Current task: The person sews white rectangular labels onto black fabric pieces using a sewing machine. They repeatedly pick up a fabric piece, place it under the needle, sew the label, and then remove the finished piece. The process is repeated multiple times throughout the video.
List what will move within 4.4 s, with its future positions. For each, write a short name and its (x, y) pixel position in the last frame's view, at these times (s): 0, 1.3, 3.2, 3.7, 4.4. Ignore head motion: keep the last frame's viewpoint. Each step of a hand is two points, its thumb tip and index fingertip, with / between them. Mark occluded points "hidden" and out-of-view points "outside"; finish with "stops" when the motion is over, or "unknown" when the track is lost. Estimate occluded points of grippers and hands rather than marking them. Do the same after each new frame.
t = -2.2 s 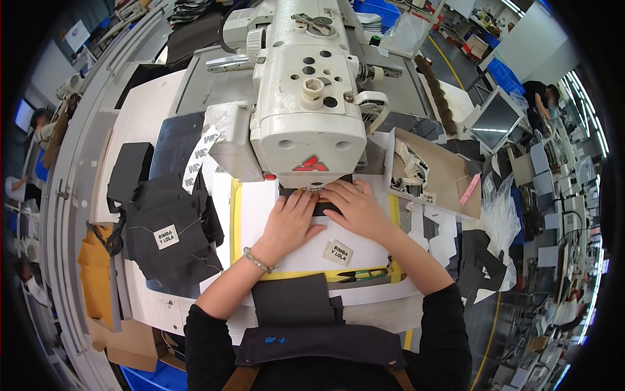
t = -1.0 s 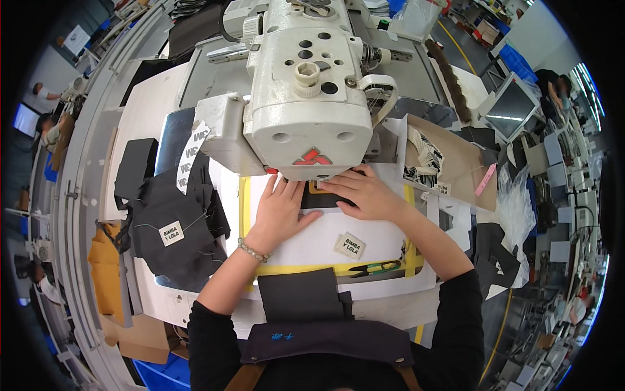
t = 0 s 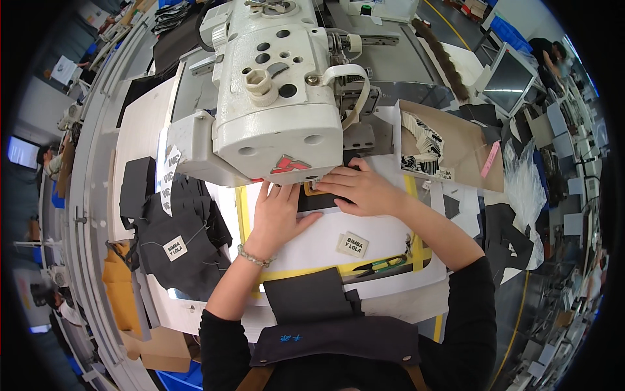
black fabric piece with white label: (314, 200) (312, 191) (311, 201) (309, 194) (298, 188)
left hand: (318, 214)/(298, 178) (309, 206)/(288, 176) (302, 201)/(312, 188) (291, 192)/(299, 181) (273, 199)/(273, 185)

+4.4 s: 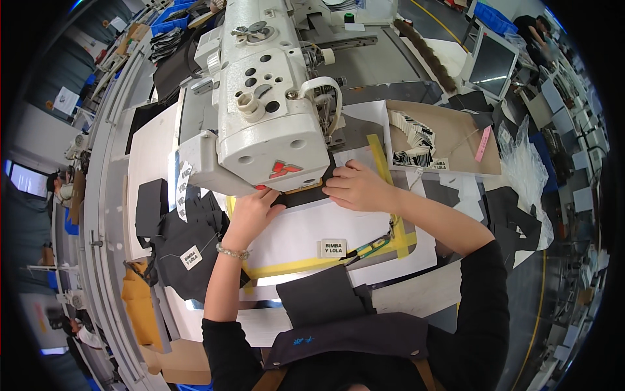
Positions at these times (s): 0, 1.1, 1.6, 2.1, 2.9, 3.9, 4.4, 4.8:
black fabric piece with white label: (301, 195) (321, 191) (301, 215) (299, 223) (277, 239) (254, 249) (284, 273) (288, 273)
green and black thread snips: (367, 249) (367, 249) (367, 249) (374, 260) (349, 208) (334, 215) stops
left hand: (279, 209)/(277, 195) (306, 212)/(309, 204) (293, 254)/(295, 243) (291, 269)/(296, 257) (294, 289)/(298, 280) (243, 249)/(243, 247) (308, 349)/(296, 325) (258, 286)/(263, 292)
right hand: (334, 198)/(332, 192) (363, 196)/(360, 194) (353, 238)/(349, 234) (390, 265)/(389, 247) (368, 214)/(338, 200) (326, 205)/(329, 252) (312, 245)/(307, 258) (341, 249)/(319, 256)

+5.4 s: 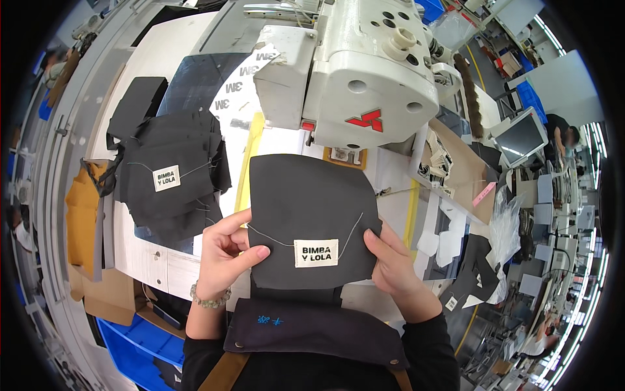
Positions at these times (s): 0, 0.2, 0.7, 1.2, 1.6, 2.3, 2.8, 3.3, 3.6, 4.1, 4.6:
black fabric piece with white label: (312, 221) (317, 222) (422, 229) (472, 269) (480, 269) stops
green and black thread snips: (348, 192) (348, 192) (348, 192) (348, 192) (348, 192) (364, 196) (397, 230) hidden hidden hidden (376, 228)
thin white backing sheet: hidden hidden hidden (439, 245) (433, 249) (419, 247) (416, 244) (367, 241) (366, 238) (365, 229) (330, 197)
left hand: (267, 249)/(258, 204) (270, 249)/(259, 197) (282, 247)/(280, 204) (314, 237)/(323, 226) (315, 235)/(321, 229) (338, 205)/(351, 197) (380, 236)/(390, 231) (381, 232)/(394, 221) (371, 228)/(383, 218) (362, 230)/(374, 208) (328, 191)/(334, 187)
right hand: (364, 233)/(345, 208) (366, 232)/(352, 199) (443, 254)/(454, 224) (482, 283)/(491, 276) (449, 245)/(449, 242) (426, 250)/(428, 251) (432, 245)/(434, 245) (387, 244)/(386, 243) (382, 229)/(375, 231) (385, 217)/(375, 226) (427, 212)/(438, 200)

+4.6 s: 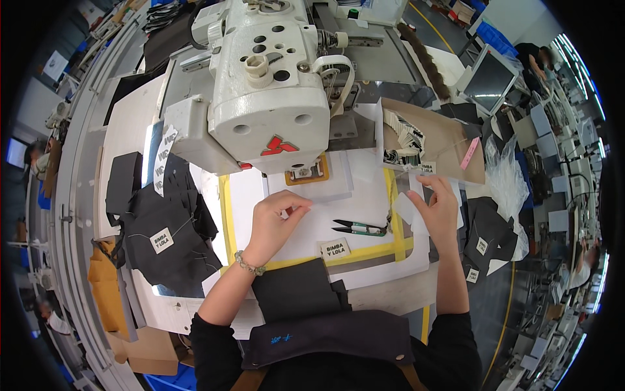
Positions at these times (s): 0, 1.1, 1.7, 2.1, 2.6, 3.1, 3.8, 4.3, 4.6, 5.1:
green and black thread snips: (361, 229) hidden hidden hidden (353, 227) (370, 247) stops
thin white backing sheet: (314, 211) (309, 188) (308, 177) (309, 177) (308, 176) (308, 176) hidden hidden hidden hidden
black fabric piece: (294, 289) (294, 289) (294, 289) (294, 289) (294, 289) (300, 289) (350, 208) (355, 200) (340, 186) (308, 179)
left hand: (304, 209)/(309, 203) (301, 216)/(303, 190) (325, 213)/(318, 175) (328, 208)/(319, 173) (310, 228)/(319, 213) (299, 282)/(303, 279) (345, 266)/(356, 251) (317, 231)/(325, 224) (306, 217)/(312, 210) (285, 205)/(288, 194)
right hand: (411, 195)/(419, 180) (322, 224)/(320, 195) (324, 217)/(319, 190) (322, 216)/(320, 190) (358, 246)/(356, 227) (383, 260)/(388, 255) (368, 226)/(371, 183) (376, 218)/(380, 174) (362, 194)/(365, 148) (340, 203)/(335, 188)

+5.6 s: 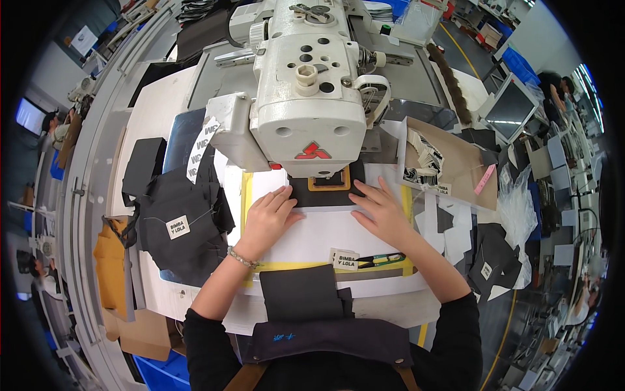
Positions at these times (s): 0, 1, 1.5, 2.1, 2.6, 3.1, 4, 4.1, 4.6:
left hand: (298, 216)/(292, 203) (298, 217)/(293, 205) (296, 215)/(294, 207) (296, 218)/(296, 202) (297, 216)/(296, 201) (295, 218)/(298, 203) (290, 219)/(298, 204) (288, 219)/(297, 204) (294, 225)/(302, 211)
right hand: (354, 215)/(353, 199) (356, 216)/(355, 199) (375, 213)/(368, 204) (370, 219)/(360, 204) (368, 219)/(359, 204) (364, 208)/(361, 187) (367, 222)/(362, 201) stops

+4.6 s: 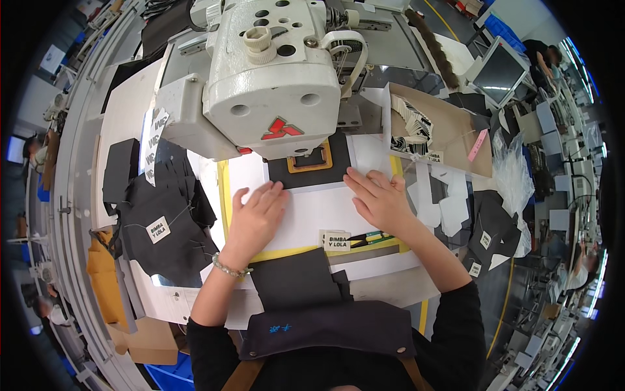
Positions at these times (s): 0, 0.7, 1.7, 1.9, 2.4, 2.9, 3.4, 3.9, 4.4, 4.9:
black fabric piece: (309, 169) (311, 170) (311, 170) (311, 170) (303, 175) (287, 181) (293, 174) (297, 173) (298, 173) (298, 163)
white BIMBA Y LOLA label: (337, 240) (333, 243) (310, 160) (310, 158) (308, 156) (308, 153) (313, 155) (310, 159) (311, 156) hidden
left hand: (278, 209)/(284, 194) (328, 246)/(330, 240) (300, 201)/(300, 172) (309, 201)/(303, 168) (316, 202)/(308, 166) (296, 192)/(282, 165) (296, 194)/(285, 168) (294, 195)/(284, 170) (295, 197)/(286, 171) (286, 185)/(280, 161)
right hand: (358, 202)/(351, 179) (350, 242)/(350, 224) (315, 157)/(312, 154) (312, 149)/(311, 145) (327, 177)/(313, 162) (332, 176)/(312, 157) (333, 175)/(315, 159) (331, 178)/(312, 162) (332, 178)/(314, 163) (328, 165)/(314, 151)

